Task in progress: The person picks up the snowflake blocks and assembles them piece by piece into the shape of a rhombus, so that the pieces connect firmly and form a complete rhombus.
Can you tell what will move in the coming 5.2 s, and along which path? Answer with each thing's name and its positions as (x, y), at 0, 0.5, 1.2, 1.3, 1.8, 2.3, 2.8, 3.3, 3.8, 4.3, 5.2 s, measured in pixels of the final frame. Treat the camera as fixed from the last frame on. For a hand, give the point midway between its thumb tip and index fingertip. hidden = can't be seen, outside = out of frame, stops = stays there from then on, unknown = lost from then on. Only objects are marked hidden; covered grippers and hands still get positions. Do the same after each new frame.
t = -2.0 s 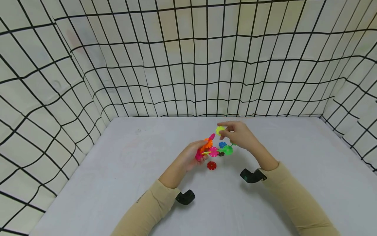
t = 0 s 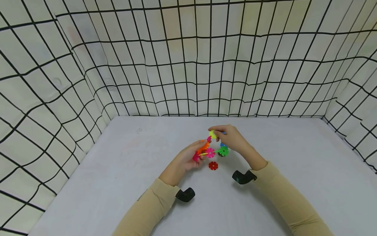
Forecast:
yellow snowflake block: (213, 135) (212, 136) (211, 136) (210, 136) (205, 137) (201, 135) (201, 135) (202, 136) (201, 136) (201, 136) (204, 138)
right hand: (204, 132) (203, 132) (201, 134) (201, 134) (197, 135) (209, 122) (216, 130) (218, 132) (219, 131) (224, 128) (220, 124)

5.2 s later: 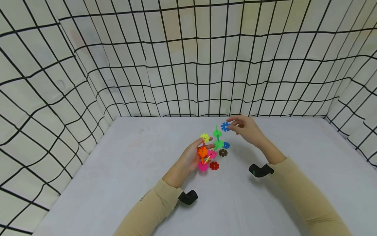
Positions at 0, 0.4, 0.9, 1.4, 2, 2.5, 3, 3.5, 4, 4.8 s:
multicolored snowflake block assembly: (210, 151) (211, 154) (211, 155) (211, 156) (210, 156) (211, 157) (212, 158) (210, 155) (207, 152) (208, 151)
blue snowflake block: (226, 127) (219, 131) (216, 135) (215, 137) (213, 139) (213, 140) (212, 139) (209, 136) (205, 134) (206, 134)
right hand: (220, 124) (213, 129) (211, 134) (211, 136) (209, 139) (209, 139) (208, 138) (215, 133) (218, 140) (219, 144)

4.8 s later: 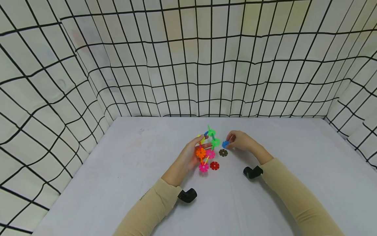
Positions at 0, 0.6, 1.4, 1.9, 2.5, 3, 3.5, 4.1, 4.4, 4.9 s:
multicolored snowflake block assembly: (208, 151) (208, 152) (208, 153) (208, 154) (208, 154) (208, 154) (208, 155) (208, 157) (209, 157) (212, 159)
blue snowflake block: (206, 134) (206, 134) (207, 134) (207, 135) (208, 136) (208, 137) (208, 138) (210, 140) stops
blue snowflake block: (226, 144) (227, 144) (223, 131) (217, 131) (215, 132) (214, 133) (213, 134) stops
right hand: (219, 144) (221, 142) (217, 129) (212, 128) (208, 131) stops

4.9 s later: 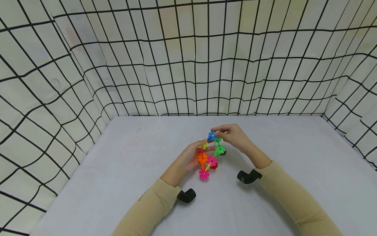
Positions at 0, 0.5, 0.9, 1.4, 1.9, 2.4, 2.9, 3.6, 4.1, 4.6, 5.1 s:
yellow snowflake block: (203, 146) (202, 150) (199, 148) (196, 147) (195, 146) (197, 147) (197, 148) (199, 150) stops
blue snowflake block: (209, 140) (207, 144) (203, 143) (200, 141) (198, 139) (200, 141) (201, 142) (202, 144) stops
blue snowflake block: (212, 136) (210, 138) (207, 137) (203, 135) (202, 134) (204, 136) (205, 137) (207, 139) (207, 140) stops
brown snowflake block: (224, 152) (224, 152) (224, 152) (224, 152) (222, 151) (222, 150) (221, 135) (215, 131) (213, 134) (213, 137) (214, 138)
left hand: (202, 140) (202, 139) (198, 138) (193, 137) (192, 135) (196, 137) (197, 137) (199, 139) stops
right hand: (206, 133) (205, 135) (208, 131) (214, 143) (215, 150) (216, 147) (216, 134) (208, 129) (207, 133) (208, 136) (210, 136)

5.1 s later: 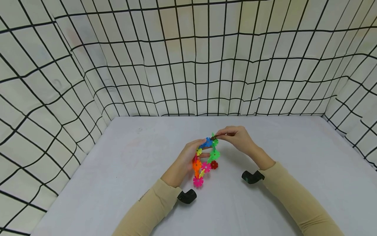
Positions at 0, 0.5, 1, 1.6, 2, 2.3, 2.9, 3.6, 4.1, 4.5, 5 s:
multicolored snowflake block assembly: (205, 161) (205, 163) (205, 163) (197, 157) (197, 155) (197, 155) (197, 156) (200, 157) (204, 159) stops
yellow snowflake block: (199, 151) (200, 154) (199, 153) (189, 148) (188, 147) (187, 147) (188, 147) (191, 148) (194, 150) stops
blue snowflake block: (203, 146) (204, 148) (203, 148) (192, 142) (191, 141) (191, 140) (191, 141) (195, 142) (199, 143) stops
blue snowflake block: (208, 142) (209, 144) (208, 144) (197, 138) (195, 137) (195, 137) (196, 137) (199, 137) (203, 139) stops
brown snowflake block: (214, 138) (214, 139) (214, 139) (201, 132) (199, 130) (199, 130) (199, 132) (202, 131) (206, 133) stops
red snowflake block: (214, 165) (214, 165) (214, 165) (214, 165) (214, 165) (213, 164) (213, 164) (222, 158) (224, 134) (218, 129) (214, 128)
left hand: (201, 140) (201, 142) (200, 142) (190, 137) (188, 135) (188, 135) (188, 136) (193, 136) (197, 137) stops
right hand: (210, 136) (209, 138) (210, 138) (209, 155) (207, 160) (206, 162) (207, 163) (216, 155) (217, 133) (211, 127) (208, 126)

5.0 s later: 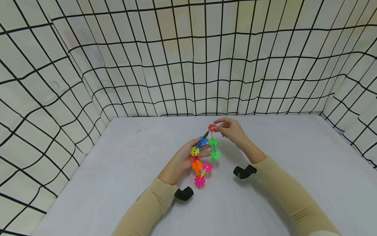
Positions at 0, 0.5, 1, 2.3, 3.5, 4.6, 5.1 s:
red snowflake block: (212, 128) (208, 131) (207, 132) (207, 130) (204, 131) stops
left hand: (197, 138) (197, 138) (197, 139) (197, 137) (195, 138) (197, 130) (197, 131)
right hand: (207, 126) (202, 129) (202, 130) (204, 131) (199, 139) stops

